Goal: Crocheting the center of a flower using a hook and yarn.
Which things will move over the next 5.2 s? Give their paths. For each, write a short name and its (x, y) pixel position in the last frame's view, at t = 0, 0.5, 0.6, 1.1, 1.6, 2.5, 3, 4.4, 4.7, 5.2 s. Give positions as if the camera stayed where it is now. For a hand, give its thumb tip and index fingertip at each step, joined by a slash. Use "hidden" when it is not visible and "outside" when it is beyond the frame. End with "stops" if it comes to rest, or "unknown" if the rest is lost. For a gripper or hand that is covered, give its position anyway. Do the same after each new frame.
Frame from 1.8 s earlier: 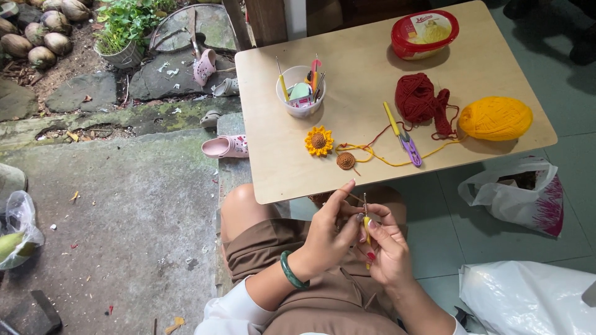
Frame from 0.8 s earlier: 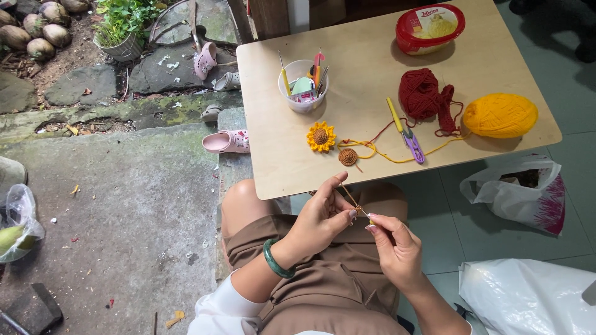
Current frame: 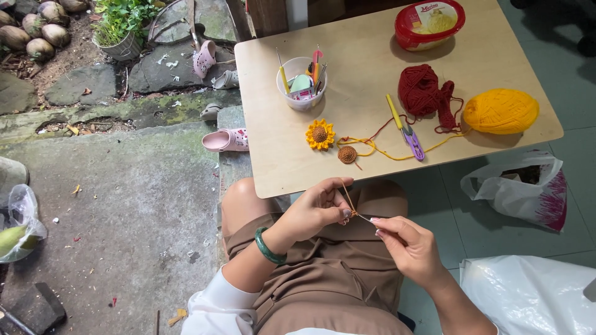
small brown crochet piece with working yarn: (352, 213) (361, 212) (360, 212) (356, 209) (355, 209) (362, 204) (359, 206) (359, 203) (370, 208) (362, 208)
left hand: (347, 212)/(353, 182) (358, 215)/(359, 183) (354, 215)/(359, 182) (353, 210)/(354, 180) (347, 214)/(353, 180) (361, 211)/(354, 183) (357, 212)/(350, 172) (351, 211)/(367, 183) (366, 215)/(370, 181) (352, 215)/(364, 180)
right hand: (382, 234)/(373, 223) (376, 225)/(365, 208) (375, 226)/(364, 208) (379, 233)/(363, 211) (378, 232)/(362, 211) (370, 224)/(369, 209) (373, 222)/(366, 208) (373, 224)/(364, 204) (378, 222)/(378, 210) (380, 226)/(382, 214)

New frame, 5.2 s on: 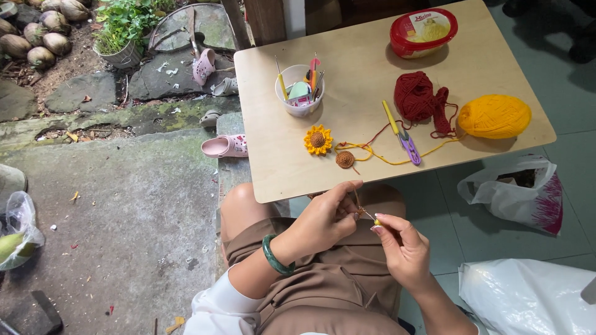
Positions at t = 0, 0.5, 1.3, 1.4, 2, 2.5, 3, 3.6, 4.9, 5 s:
yellow-handled crochet hook: (377, 222) (375, 224) (370, 220) (368, 221) (367, 217) (372, 215) (385, 222) (376, 214) (383, 234) (382, 231)
small brown crochet piece with working yarn: (359, 211) (356, 217) (359, 218) (357, 218) (359, 212) (370, 213) (382, 215) (367, 207) (371, 216) (371, 217)
left hand: (350, 219)/(362, 184) (345, 215)/(363, 196) (348, 221)/(366, 197) (347, 221)/(366, 197) (351, 215)/(365, 189) (367, 213)/(369, 187) (380, 217)/(381, 186) (358, 212)/(368, 183) (368, 220)/(386, 204) (365, 220)/(387, 202)
right hand: (377, 230)/(379, 217) (385, 236)/(377, 227) (383, 236)/(367, 219) (391, 236)/(366, 220) (388, 234)/(364, 214) (379, 230)/(371, 209) (387, 228)/(389, 217) (395, 228)/(378, 211) (386, 238)/(373, 217) (384, 235)/(374, 217)

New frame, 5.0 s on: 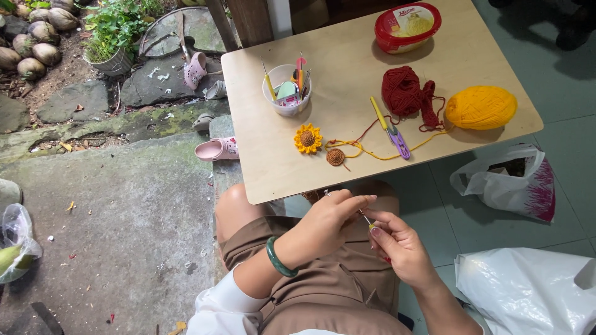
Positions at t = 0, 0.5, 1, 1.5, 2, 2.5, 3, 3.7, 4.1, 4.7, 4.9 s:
yellow-handled crochet hook: (372, 226) (376, 222) (375, 219) (386, 236) (381, 227) (375, 221) (375, 219) (369, 212) (372, 221) (367, 212) (376, 214)
left hand: (353, 216)/(374, 197) (363, 216)/(371, 190) (352, 216)/(367, 196) (353, 219)/(372, 204) (354, 219)/(374, 200) (351, 221)/(372, 204) (353, 219)/(370, 198) (355, 208)/(365, 190) (359, 209)/(366, 190) (353, 211)/(363, 183) (346, 209)/(360, 181)
right hand: (374, 230)/(364, 212) (377, 230)/(381, 212) (384, 231)/(378, 222) (389, 240)/(380, 227) (383, 233)/(375, 214) (389, 238)/(374, 219) (399, 235)/(373, 219) (385, 229)/(369, 211) (372, 228)/(370, 208) (372, 222)/(368, 210) (386, 220)/(365, 206)

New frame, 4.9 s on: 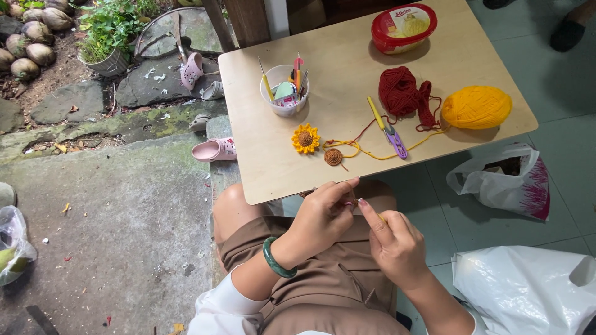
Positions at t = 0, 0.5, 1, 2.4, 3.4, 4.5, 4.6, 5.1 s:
yellow-handled crochet hook: (374, 213) (383, 228) (377, 225) (377, 219) (378, 226) stops
small brown crochet piece with working yarn: (354, 204) (365, 211) (366, 212) (359, 212) (365, 214) (362, 207) stops
left hand: (344, 208)/(358, 180) (353, 216)/(372, 193) (355, 216)/(377, 195) (358, 214)/(367, 194) (363, 216)/(371, 204) (360, 208)/(367, 198) (360, 204)/(369, 200) (361, 210)/(366, 200)
right hand: (384, 219)/(364, 205) (385, 229)/(371, 211) (379, 228)/(369, 210) (384, 230)/(380, 220) (380, 233)/(371, 217) (381, 228)/(371, 206) stops

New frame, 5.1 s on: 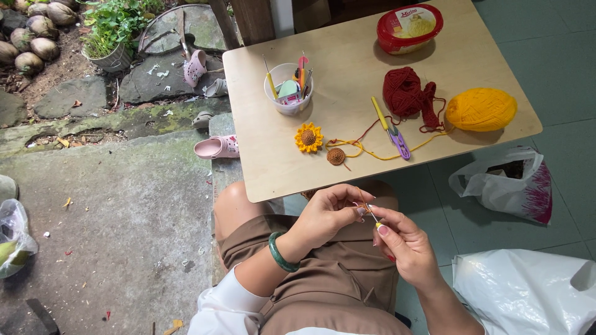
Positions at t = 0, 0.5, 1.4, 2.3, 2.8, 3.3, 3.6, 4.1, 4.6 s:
yellow-handled crochet hook: (378, 224) (381, 222) (372, 214) (375, 218) (370, 210) (372, 215) (381, 227) (377, 224) (378, 221)
left hand: (364, 209)/(370, 200) (360, 215)/(370, 194) (361, 212)/(365, 190) (369, 214)/(367, 184) (358, 208)/(359, 180) (353, 210)/(363, 187) (361, 220)/(377, 201) (365, 213)/(379, 190) (357, 216)/(370, 181)

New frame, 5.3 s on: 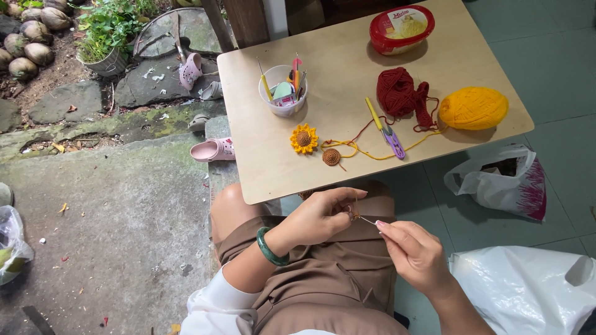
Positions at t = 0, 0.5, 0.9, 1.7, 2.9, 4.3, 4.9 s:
yellow-handled crochet hook: (375, 224) (381, 227) (373, 219) (370, 213) (369, 210) (381, 221) (383, 224)
small brown crochet piece with working yarn: (354, 215) (368, 218) (361, 215) (359, 209) (359, 205) (372, 213) (364, 211)
left hand: (345, 214)/(367, 196) (366, 219)/(376, 198) (357, 216)/(370, 196) (350, 219)/(369, 191) (353, 211)/(362, 183) (370, 218)/(374, 185) (355, 217)/(369, 187)
right hand: (387, 234)/(379, 225) (384, 233)/(375, 213) (388, 235)/(371, 218) (389, 231)/(370, 214) (387, 224)/(368, 208) (382, 227)/(387, 210) (382, 232)/(387, 217)

